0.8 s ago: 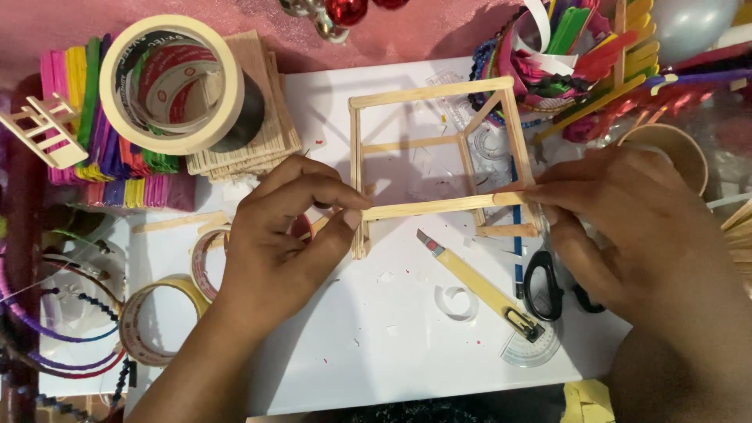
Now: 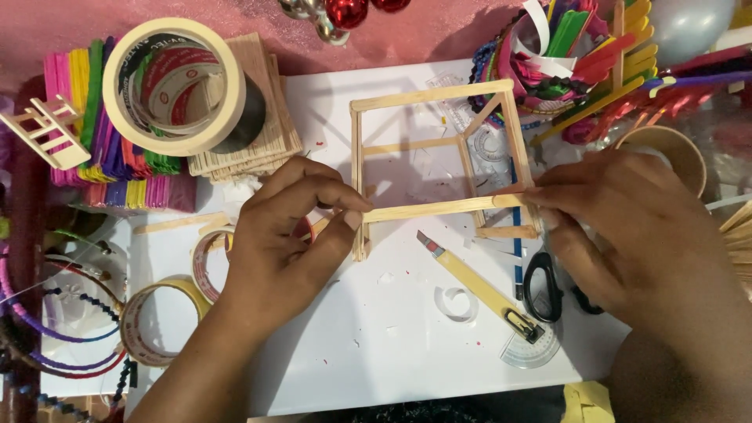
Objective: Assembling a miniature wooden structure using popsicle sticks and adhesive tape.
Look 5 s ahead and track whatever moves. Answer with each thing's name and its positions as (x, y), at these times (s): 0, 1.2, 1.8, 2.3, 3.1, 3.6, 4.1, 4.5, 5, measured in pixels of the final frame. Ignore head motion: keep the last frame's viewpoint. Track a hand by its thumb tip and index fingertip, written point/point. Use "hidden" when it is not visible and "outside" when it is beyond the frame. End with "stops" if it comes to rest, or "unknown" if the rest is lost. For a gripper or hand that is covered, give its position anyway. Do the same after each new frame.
left hand: (351, 216)/(366, 211) (346, 222)/(367, 210) (348, 221)/(367, 211) (352, 220)/(366, 212) (351, 219)/(368, 210) (352, 220)/(366, 211) (347, 223)/(366, 212) (345, 224)/(369, 211) (352, 212)/(360, 194)
right hand: (553, 219)/(527, 195) (519, 207)/(516, 186) (527, 210)/(515, 183) stops

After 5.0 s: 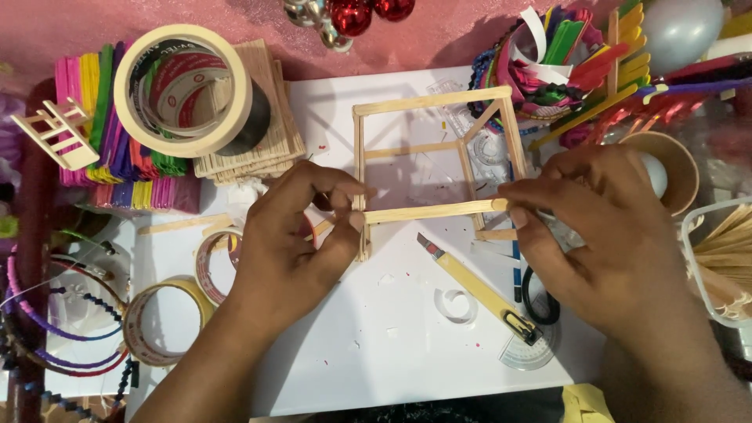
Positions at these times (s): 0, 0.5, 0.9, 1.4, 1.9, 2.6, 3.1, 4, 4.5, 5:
popsicle stick frame with pink and red floor: (437, 168) (436, 168) (438, 170) (443, 182) (452, 235) (437, 182) (420, 153) (414, 142) stops
left hand: (354, 213)/(361, 195) (355, 217)/(337, 162) (356, 220)/(383, 205) (360, 241)/(387, 232) (365, 308)/(342, 275) (357, 277)/(350, 262) (348, 231)/(344, 212) (342, 224)/(337, 190) (340, 221)/(333, 190) (337, 217)/(335, 189)
right hand: (523, 212)/(509, 189) (534, 216)/(509, 193) (527, 212)/(510, 195) (533, 231)/(513, 208) (539, 306)/(524, 279) (518, 265)/(506, 253) (495, 213)/(485, 200) (491, 208)/(481, 191) stops

